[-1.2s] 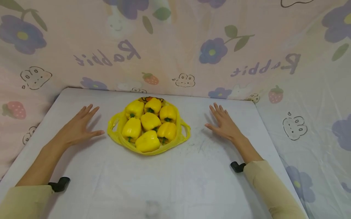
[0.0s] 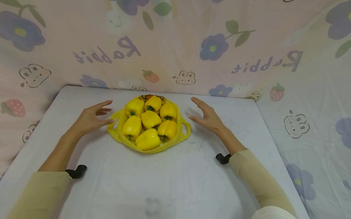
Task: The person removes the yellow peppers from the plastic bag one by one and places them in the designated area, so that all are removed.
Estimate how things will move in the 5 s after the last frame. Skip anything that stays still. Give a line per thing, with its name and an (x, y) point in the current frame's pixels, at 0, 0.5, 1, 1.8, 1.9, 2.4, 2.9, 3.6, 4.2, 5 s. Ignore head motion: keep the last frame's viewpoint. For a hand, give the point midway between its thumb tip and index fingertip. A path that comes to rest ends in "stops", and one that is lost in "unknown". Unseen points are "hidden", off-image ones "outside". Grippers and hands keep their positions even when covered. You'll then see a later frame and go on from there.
yellow bell pepper: (168, 111) (168, 111) (168, 111) (168, 111) (168, 111) (168, 111) (169, 111) (176, 106) (187, 102) (195, 100)
left hand: (113, 111) (119, 110) (124, 111) unknown
right hand: (192, 107) (185, 107) (176, 108) (170, 109) (169, 109) (168, 109) (170, 108) (178, 103) (189, 100) (198, 97)

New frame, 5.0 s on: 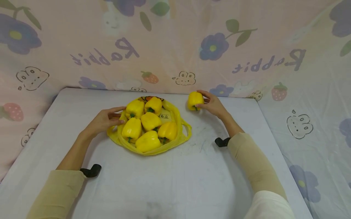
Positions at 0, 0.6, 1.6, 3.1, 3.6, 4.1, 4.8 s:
right hand: (198, 97) (199, 98) (200, 94) (185, 114) (177, 123) (173, 128) (169, 130)

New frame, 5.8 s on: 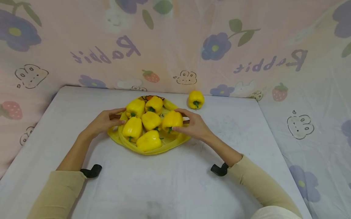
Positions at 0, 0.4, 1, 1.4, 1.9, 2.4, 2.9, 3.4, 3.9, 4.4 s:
yellow bell pepper: (172, 122) (178, 116) (189, 107) (194, 102) (203, 97) (208, 95) (212, 94) (214, 97) (212, 100) (211, 101)
right hand: (175, 119) (180, 115) (192, 106) (199, 101) (206, 96) (213, 92) (217, 91) (219, 93) (217, 96) (216, 97)

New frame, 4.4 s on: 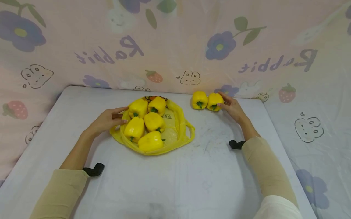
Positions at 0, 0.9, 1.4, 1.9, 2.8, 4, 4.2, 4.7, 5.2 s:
right hand: (220, 98) (222, 91) (214, 88) (199, 90) (176, 98) (162, 104) (161, 104) (160, 104) (164, 101)

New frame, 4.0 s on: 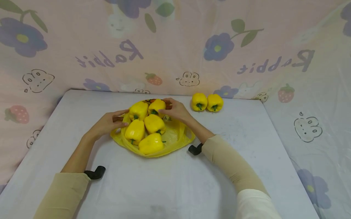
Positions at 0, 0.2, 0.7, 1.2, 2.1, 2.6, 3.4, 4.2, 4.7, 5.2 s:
yellow bell pepper: (157, 108) (157, 108) (157, 108) (160, 105) (175, 96) (185, 92) (202, 87) (218, 88) (225, 90) (231, 93)
right hand: (162, 106) (161, 106) (160, 106) (164, 103) (179, 92) (189, 88) (206, 82) (223, 83) (231, 85) (236, 87)

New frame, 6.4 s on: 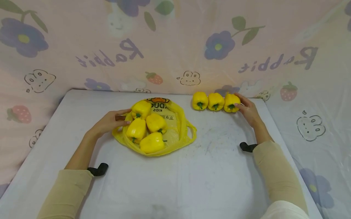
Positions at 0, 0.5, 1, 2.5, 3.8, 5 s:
right hand: (238, 98) (238, 98) (236, 99) (226, 93) (188, 105) (162, 116)

